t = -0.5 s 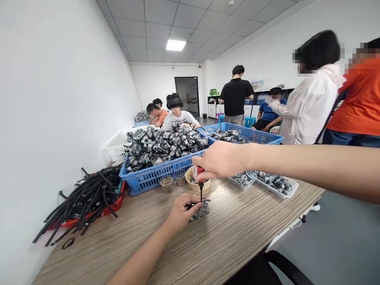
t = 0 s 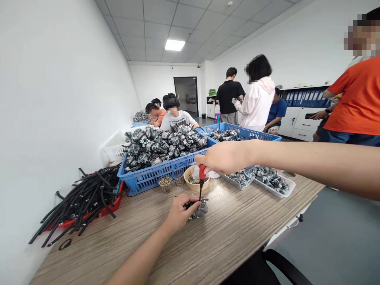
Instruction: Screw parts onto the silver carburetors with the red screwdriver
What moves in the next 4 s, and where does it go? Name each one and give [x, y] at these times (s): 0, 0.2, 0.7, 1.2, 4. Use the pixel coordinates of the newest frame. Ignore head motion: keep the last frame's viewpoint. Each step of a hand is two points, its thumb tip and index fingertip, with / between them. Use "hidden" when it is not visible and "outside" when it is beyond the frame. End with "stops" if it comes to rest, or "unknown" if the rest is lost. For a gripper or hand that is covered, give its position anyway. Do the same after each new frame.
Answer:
right hand: [212, 169]/[204, 167] [201, 176]/[204, 166] [193, 175]/[202, 168] [211, 175]/[196, 178] [197, 179]/[211, 173]

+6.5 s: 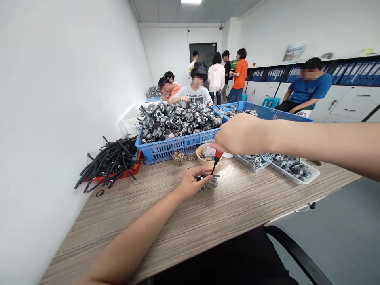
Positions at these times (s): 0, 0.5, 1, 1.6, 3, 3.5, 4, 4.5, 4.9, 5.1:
left hand: [214, 177]/[215, 172] [216, 177]/[215, 177] [214, 176]/[213, 181] [214, 176]/[215, 176] stops

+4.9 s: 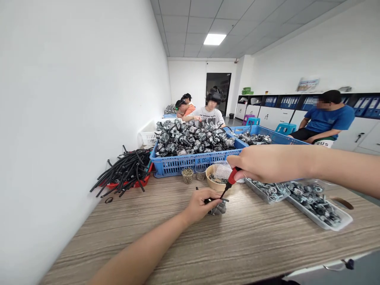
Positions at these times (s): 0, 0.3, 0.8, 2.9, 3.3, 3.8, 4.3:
left hand: [223, 201]/[222, 199] [222, 202]/[222, 201] [216, 194]/[223, 197] [221, 212]/[220, 203] [221, 209]/[220, 203] [221, 207]/[221, 204] [220, 202]/[222, 202]
right hand: [235, 176]/[242, 174] [227, 171]/[241, 171] [219, 163]/[241, 169] [225, 173]/[237, 169] [244, 182]/[240, 179] [237, 182]/[242, 178] unknown

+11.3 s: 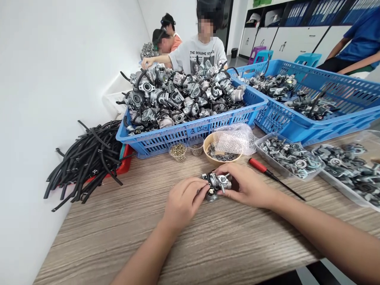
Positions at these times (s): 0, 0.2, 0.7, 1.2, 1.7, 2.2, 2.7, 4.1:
left hand: [207, 188]/[208, 187] [209, 189]/[209, 187] [213, 190]/[213, 189] [215, 196]/[216, 191] [213, 194]/[222, 191] [212, 193]/[220, 192] [213, 196]/[222, 194] [211, 191]/[216, 190]
right hand: [217, 194]/[216, 175] [216, 209]/[211, 180] [225, 194]/[211, 180] [221, 200]/[215, 182] [220, 199]/[215, 181] [220, 200]/[214, 180] [220, 199]/[215, 182] [216, 189]/[211, 177]

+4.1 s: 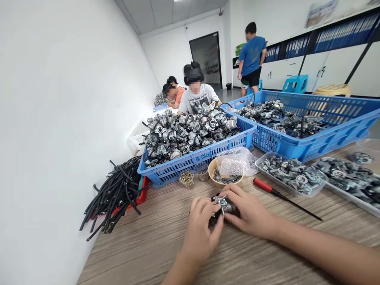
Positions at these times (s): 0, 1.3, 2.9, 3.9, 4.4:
red-handled screwdriver: [281, 196] [268, 193] hidden [211, 183] [211, 184]
right hand: [225, 213]/[219, 200] [273, 196]/[272, 200] unknown

